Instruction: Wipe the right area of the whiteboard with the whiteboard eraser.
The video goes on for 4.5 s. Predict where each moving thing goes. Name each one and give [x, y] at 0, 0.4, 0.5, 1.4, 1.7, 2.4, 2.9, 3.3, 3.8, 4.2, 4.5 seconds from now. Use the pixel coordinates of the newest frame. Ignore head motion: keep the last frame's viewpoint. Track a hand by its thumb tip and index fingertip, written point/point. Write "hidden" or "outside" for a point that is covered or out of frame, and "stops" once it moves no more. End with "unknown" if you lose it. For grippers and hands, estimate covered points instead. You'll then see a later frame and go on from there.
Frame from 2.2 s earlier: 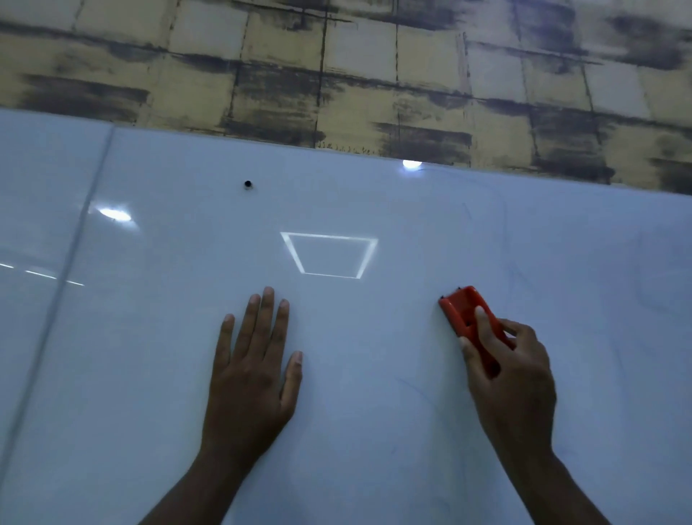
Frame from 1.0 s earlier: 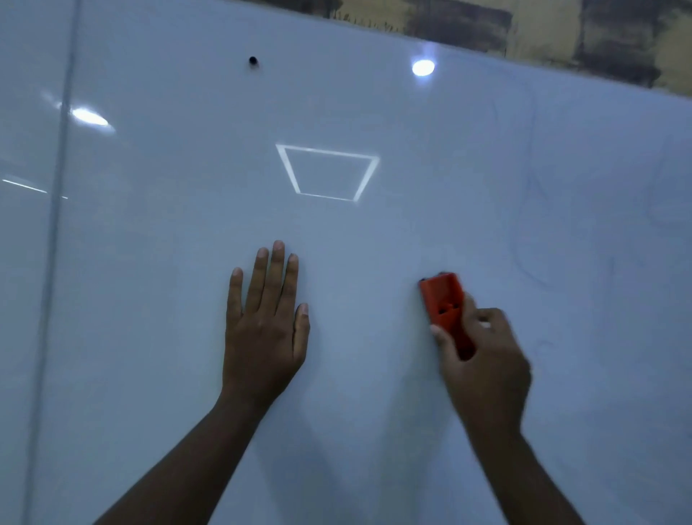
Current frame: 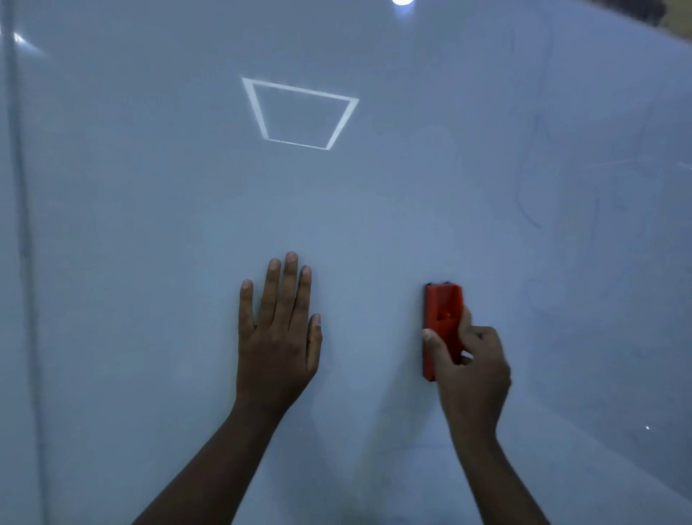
red whiteboard eraser: [443, 328] [407, 354] [447, 354] [408, 421] [437, 443] [411, 466] outside outside outside outside outside
left hand: [307, 314]/[294, 268] [306, 342]/[294, 297] [304, 350]/[293, 306] [300, 393]/[290, 352] [302, 409]/[290, 369] [304, 452]/[294, 413] [306, 485]/[296, 446] outside/[293, 485] outside outside outside
right hand: [423, 339]/[452, 316] [399, 370]/[429, 339] [435, 362]/[467, 338] [399, 436]/[430, 412] [426, 444]/[454, 435] [404, 467]/[425, 463] outside [375, 519]/[372, 522] outside outside outside

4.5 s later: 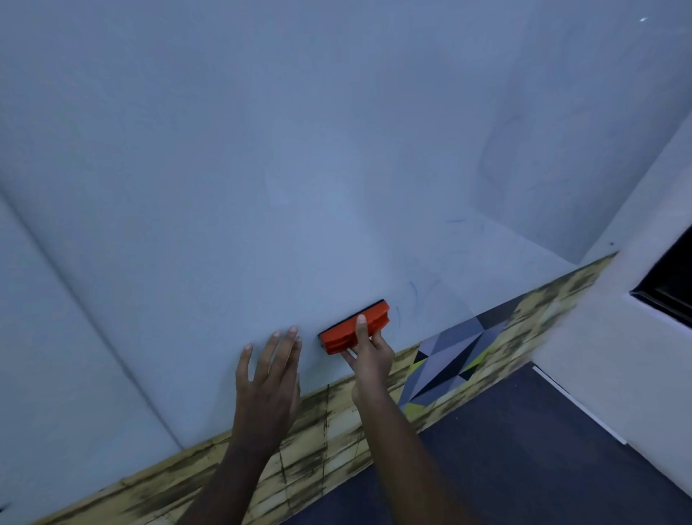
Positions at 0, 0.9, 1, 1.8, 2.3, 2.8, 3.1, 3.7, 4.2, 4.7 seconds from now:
red whiteboard eraser: [354, 328] [424, 333] [436, 318] [453, 303] [409, 299] [464, 272] [403, 268] [464, 238] [485, 209] [439, 197]
left hand: [286, 373]/[287, 337] [367, 349]/[356, 324] [370, 339]/[358, 319] [376, 261]/[372, 235] [374, 224]/[380, 186] [376, 229]/[380, 191] [375, 230]/[380, 193] [375, 233]/[381, 196] [374, 238]/[378, 203] [374, 240]/[379, 204]
right hand: [361, 319]/[358, 319] [430, 325]/[424, 333] [440, 311]/[434, 317] [466, 293]/[454, 301] [408, 306]/[423, 281] [467, 266]/[468, 266] [397, 277]/[410, 249] [455, 244]/[466, 233] [484, 208]/[490, 199] [438, 204]/[451, 171]

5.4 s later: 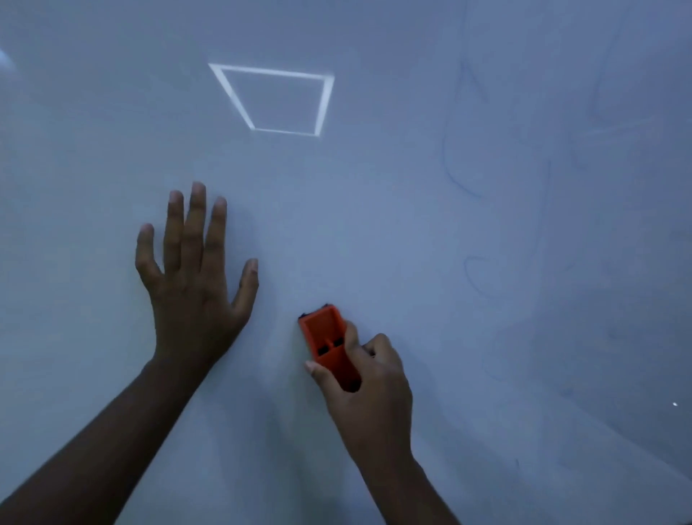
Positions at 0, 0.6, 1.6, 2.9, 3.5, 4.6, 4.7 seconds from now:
red whiteboard eraser: [332, 346] [459, 249] [459, 147] outside outside outside outside
left hand: [240, 257]/[202, 202] [242, 267]/[214, 213] [231, 215]/[213, 173] [240, 41]/outside [238, 43]/outside [335, 69]/outside [334, 71]/outside
right hand: [307, 364]/[344, 319] [455, 232]/[481, 230] [444, 143]/[493, 107] outside outside outside outside

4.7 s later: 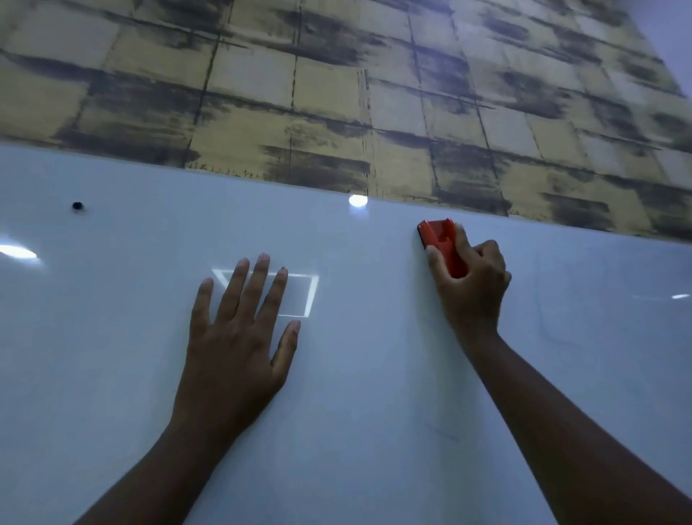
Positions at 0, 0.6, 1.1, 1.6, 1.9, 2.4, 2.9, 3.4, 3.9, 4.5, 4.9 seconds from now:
red whiteboard eraser: [444, 251] [363, 350] [473, 333] [409, 443] [516, 390] outside [573, 502] outside outside outside outside
left hand: [286, 324]/[271, 270] [288, 356]/[264, 295] [290, 373]/[262, 313] [309, 444]/[275, 377] [308, 482]/[275, 411] outside/[275, 469] outside/[277, 524] outside outside outside outside
right hand: [437, 251]/[463, 226] [366, 357]/[382, 308] [469, 338]/[480, 307] [434, 459]/[415, 411] [517, 408]/[536, 367] outside [564, 517]/[587, 474] outside outside outside outside

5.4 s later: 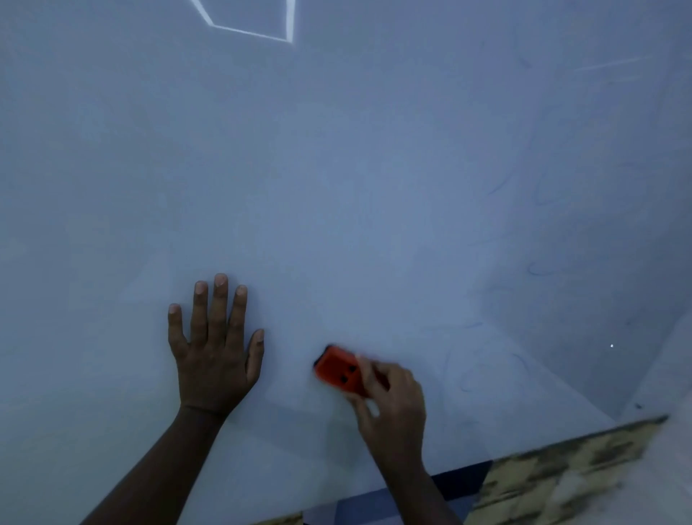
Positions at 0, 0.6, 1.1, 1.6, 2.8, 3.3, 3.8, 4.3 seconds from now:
red whiteboard eraser: [346, 372] [314, 390] [419, 391] [382, 385] [362, 448] [335, 485] [319, 395] [404, 439]
left hand: [252, 326]/[227, 285] [254, 346]/[231, 308] [256, 356]/[236, 321] [257, 366]/[239, 331] [262, 379]/[251, 345] [260, 382]/[250, 349] [263, 386]/[252, 354] [265, 390]/[254, 360]
right hand: [356, 385]/[370, 349] [316, 406]/[328, 370] [412, 387]/[425, 388] [386, 371]/[377, 386] [359, 443]/[348, 462] [343, 470]/[325, 487] [303, 407]/[346, 383] [403, 424]/[396, 440]

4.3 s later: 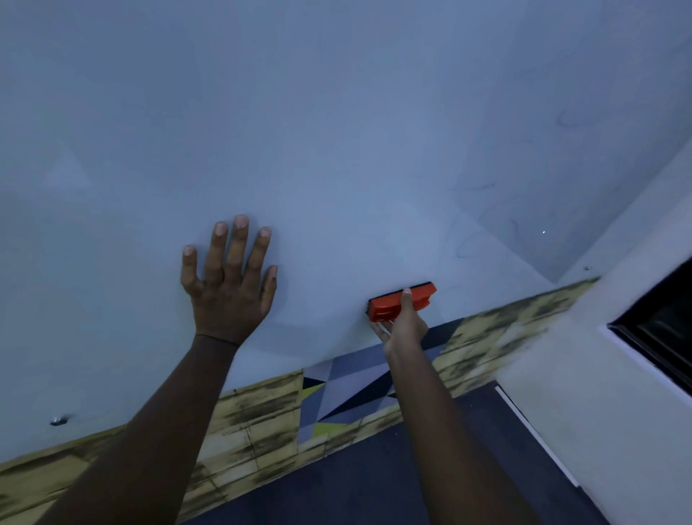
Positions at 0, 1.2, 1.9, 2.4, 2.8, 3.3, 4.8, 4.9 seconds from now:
red whiteboard eraser: [401, 302] [431, 321] [478, 288] [435, 251] [506, 236] [434, 227] [596, 101] [594, 91]
left hand: [263, 260]/[249, 224] [358, 306]/[347, 276] [382, 236]/[376, 201] [365, 220]/[364, 177] [363, 223]/[362, 182] [364, 225]/[364, 184] [373, 216]/[373, 178] [383, 185]/[383, 144]
right hand: [402, 289]/[392, 304] [448, 309]/[426, 329] [482, 281]/[477, 285] [426, 257]/[437, 246] [510, 231]/[507, 236] [430, 235]/[444, 209] [600, 81]/[615, 72] [587, 73]/[601, 65]

